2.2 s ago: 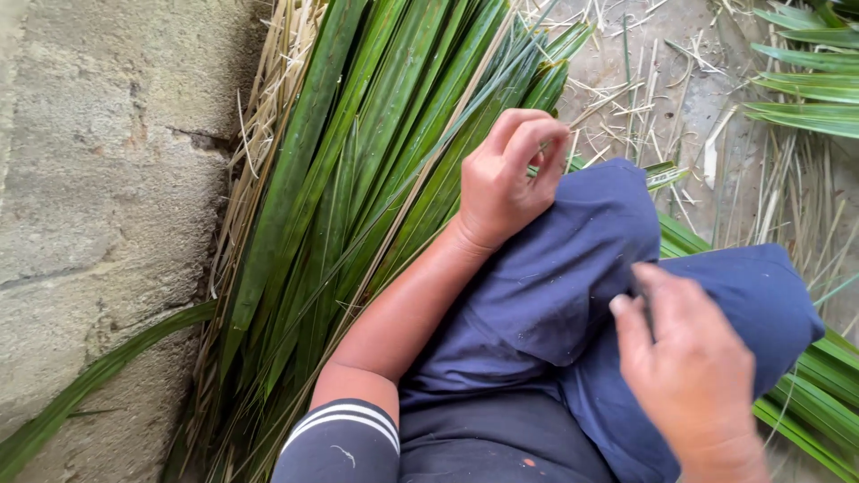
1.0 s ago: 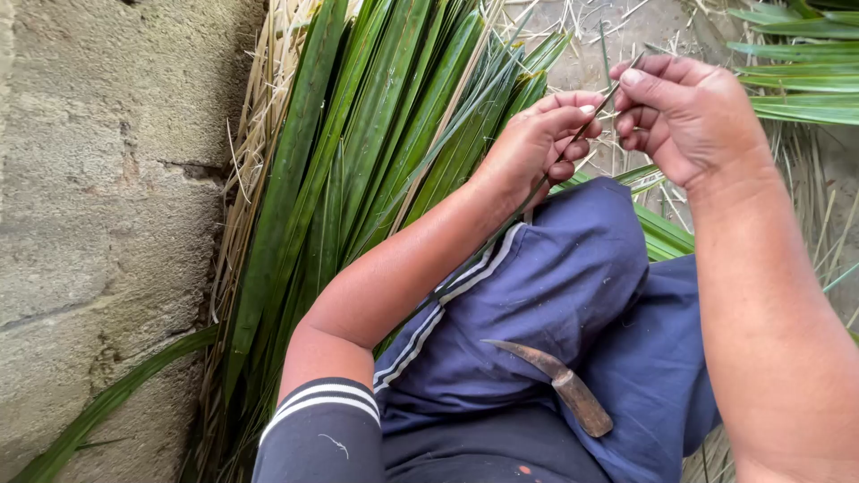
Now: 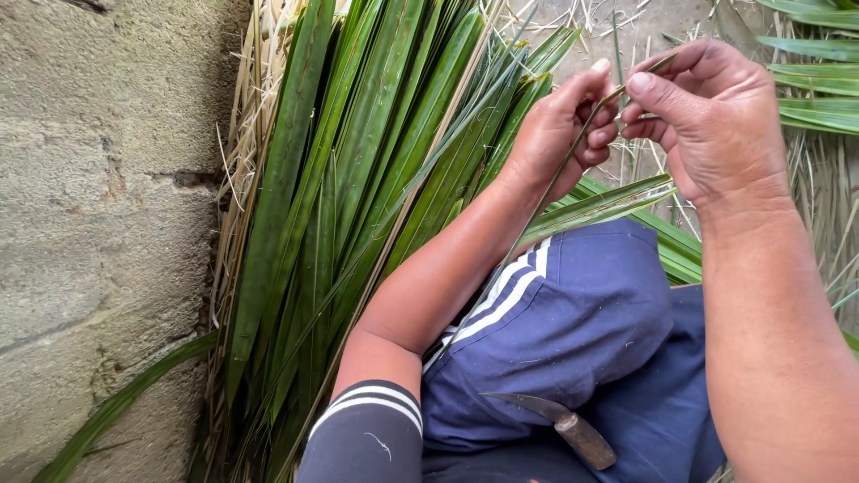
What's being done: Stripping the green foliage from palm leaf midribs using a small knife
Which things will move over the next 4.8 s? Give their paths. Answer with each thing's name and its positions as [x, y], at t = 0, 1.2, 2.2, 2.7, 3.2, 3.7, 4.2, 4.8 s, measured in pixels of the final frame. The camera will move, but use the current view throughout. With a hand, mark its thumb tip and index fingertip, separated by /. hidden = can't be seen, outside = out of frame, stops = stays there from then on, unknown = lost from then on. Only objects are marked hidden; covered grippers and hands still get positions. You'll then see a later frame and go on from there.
thin green palm midrib: [604, 102] [572, 132] [597, 116] [585, 123] [597, 110] [602, 95] [590, 114] [605, 98]
left hand: [597, 70]/[603, 101] [520, 56]/[534, 103] [584, 27]/[599, 78] [538, 23]/[554, 69] [571, 25]/[580, 80] [586, 17]/[597, 75] [541, 10]/[560, 71] [557, 30]/[574, 77]
right hand: [640, 82]/[659, 71] [587, 126]/[582, 118] [603, 117]/[611, 114] [581, 136]/[589, 132] [591, 123]/[600, 115] [599, 107]/[605, 100] [583, 129]/[589, 113] [597, 108]/[601, 107]

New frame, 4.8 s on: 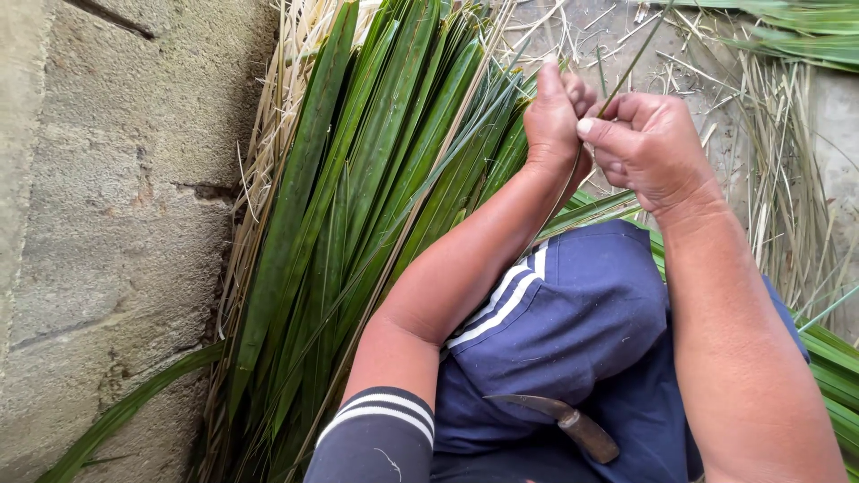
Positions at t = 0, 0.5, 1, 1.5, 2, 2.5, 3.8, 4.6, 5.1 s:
thin green palm midrib: [593, 121] [600, 115] [573, 140] [592, 118] [602, 120] [591, 129] [610, 114] [607, 118] [582, 145]
left hand: [549, 61]/[565, 102] [585, 52]/[591, 102] [544, 42]/[562, 83] [555, 67]/[568, 95] [593, 32]/[608, 81] [549, 43]/[565, 84] [574, 45]/[588, 90] [576, 54]/[590, 100] [531, 41]/[553, 83]
right hand: [587, 129]/[590, 128] [597, 126]/[603, 121] [565, 151]/[568, 144] [588, 125]/[591, 122] [594, 128]/[604, 125] [582, 140]/[589, 134] [603, 125]/[608, 121] [601, 130]/[607, 125] [574, 162]/[579, 151]

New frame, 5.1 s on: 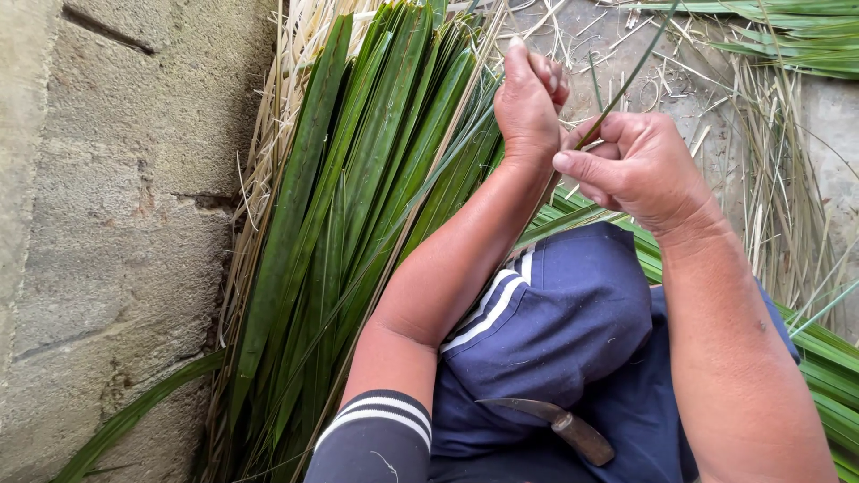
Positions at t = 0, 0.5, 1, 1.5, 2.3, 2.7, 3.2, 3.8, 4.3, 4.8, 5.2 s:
thin green palm midrib: [574, 146] [600, 122] [575, 147] [597, 120] [581, 133] [595, 117] [578, 135] [582, 137] [587, 116] [574, 140] [593, 112]
left hand: [521, 46]/[544, 86] [564, 59]/[579, 106] [530, 36]/[556, 84] [555, 59]/[570, 101] [538, 52]/[552, 97] [566, 54]/[579, 104] [526, 46]/[548, 86] [529, 48]/[546, 88] [554, 55]/[565, 96] [539, 47]/[559, 86] [562, 63]/[570, 94]
right hand: [566, 163]/[570, 152] [591, 134]/[596, 127] [566, 165]/[568, 153] [588, 132]/[594, 128] [571, 148]/[576, 140] [586, 130]/[593, 123] [568, 149]/[572, 142] [570, 155]/[575, 144] [579, 134]/[585, 123] [563, 157]/[572, 148] [587, 123]/[593, 115]

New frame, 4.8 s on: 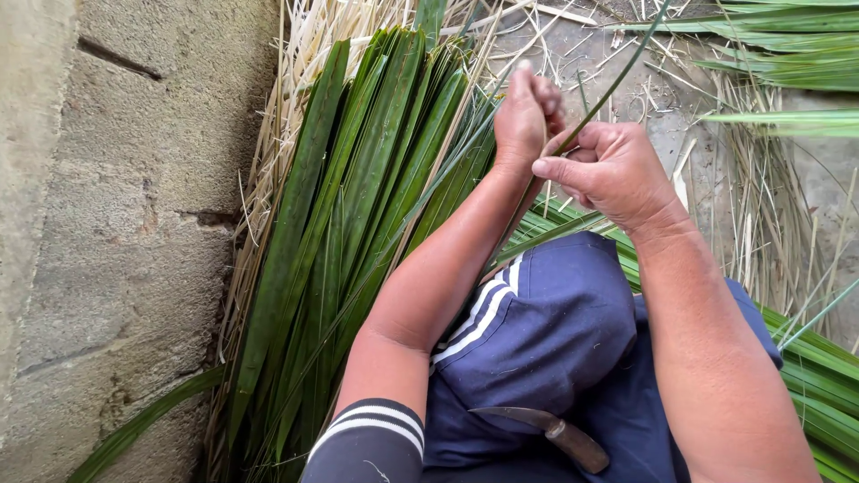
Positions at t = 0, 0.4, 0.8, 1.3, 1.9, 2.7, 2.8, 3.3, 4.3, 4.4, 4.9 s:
thin green palm midrib: [557, 153] [574, 126] [553, 150] [573, 121] [565, 129] [573, 120] [575, 112] [561, 138] [566, 125] [565, 125] [580, 123]
left hand: [522, 66]/[542, 102] [544, 81]/[553, 110] [524, 67]/[542, 101] [539, 83]/[552, 117] [548, 57]/[567, 94] [553, 59]/[564, 103] [552, 66]/[562, 109] [503, 70]/[519, 101] [541, 66]/[550, 103] [530, 68]/[537, 100] [553, 73]/[567, 108]
right hand: [546, 169]/[554, 161] [568, 137]/[573, 129] [539, 164]/[549, 160] [567, 130]/[570, 133] [554, 140]/[558, 135] [560, 133]/[563, 130] [570, 125]/[572, 119] [551, 149]/[557, 155] [557, 141]/[564, 135] [556, 137]/[565, 139] [562, 137]/[566, 129]

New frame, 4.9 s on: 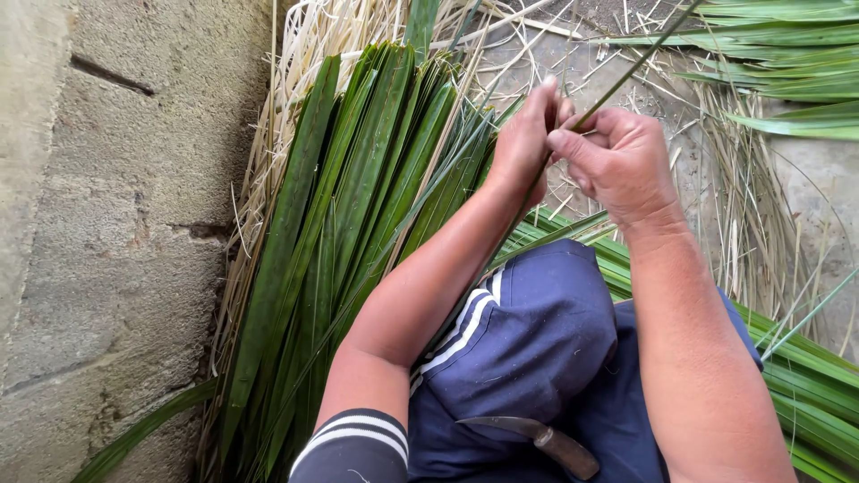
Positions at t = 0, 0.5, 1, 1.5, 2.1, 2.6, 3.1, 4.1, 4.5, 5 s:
thin green palm midrib: [568, 130] [543, 151] [555, 133] [552, 132] [548, 131] [546, 139] [551, 141] [535, 152] [546, 142] [543, 144]
left hand: [541, 82]/[555, 116] [493, 85]/[506, 112] [517, 84]/[527, 114] [529, 78]/[538, 113] [524, 80]/[529, 108] [533, 87]/[535, 114] [535, 79]/[544, 110] [476, 93]/[495, 125] [524, 93]/[533, 130] [522, 83]/[545, 109]
right hand: [550, 144]/[554, 135] [532, 165]/[541, 161] [543, 147]/[549, 143] [542, 145]/[551, 141] [537, 146]/[543, 140] [538, 155]/[543, 148] [534, 160]/[540, 154] [521, 159]/[528, 164] [535, 157]/[539, 152] [535, 156]/[540, 156]

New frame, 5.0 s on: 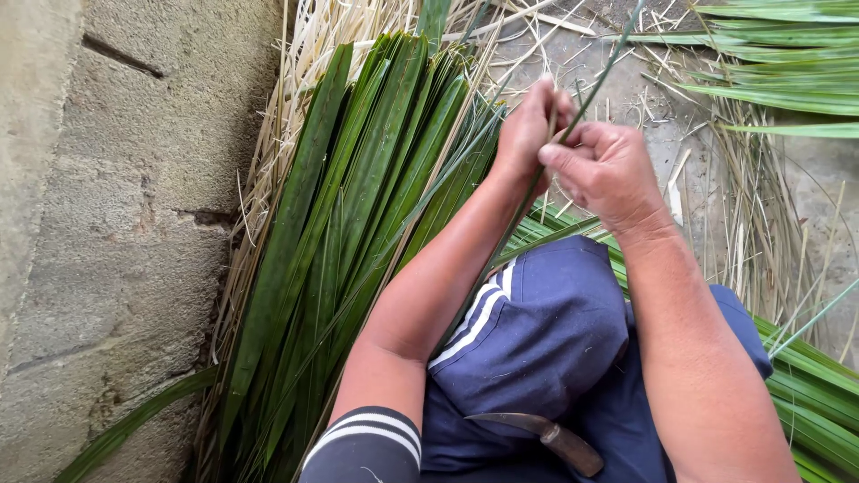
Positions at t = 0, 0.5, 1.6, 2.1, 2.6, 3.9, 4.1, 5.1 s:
thin green palm midrib: [558, 142] [553, 146] [558, 130] [549, 147] [549, 145] [549, 160] [552, 159] [829, 285]
thin tan peeled strip: hidden hidden hidden hidden hidden [487, 172] [485, 178] [206, 201]
left hand: [538, 79]/[561, 107] [506, 78]/[522, 104] [530, 88]/[546, 113] [530, 76]/[543, 105] [495, 86]/[514, 110] [459, 140]/[480, 159] [454, 149]/[477, 165] [223, 234]/[223, 225]
right hand: [551, 154]/[556, 154] [545, 159]/[550, 157] [552, 139]/[553, 132] [533, 159]/[539, 153] [532, 156]/[537, 155] [517, 202]/[519, 201] [519, 203]/[521, 201] [767, 397]/[765, 412]

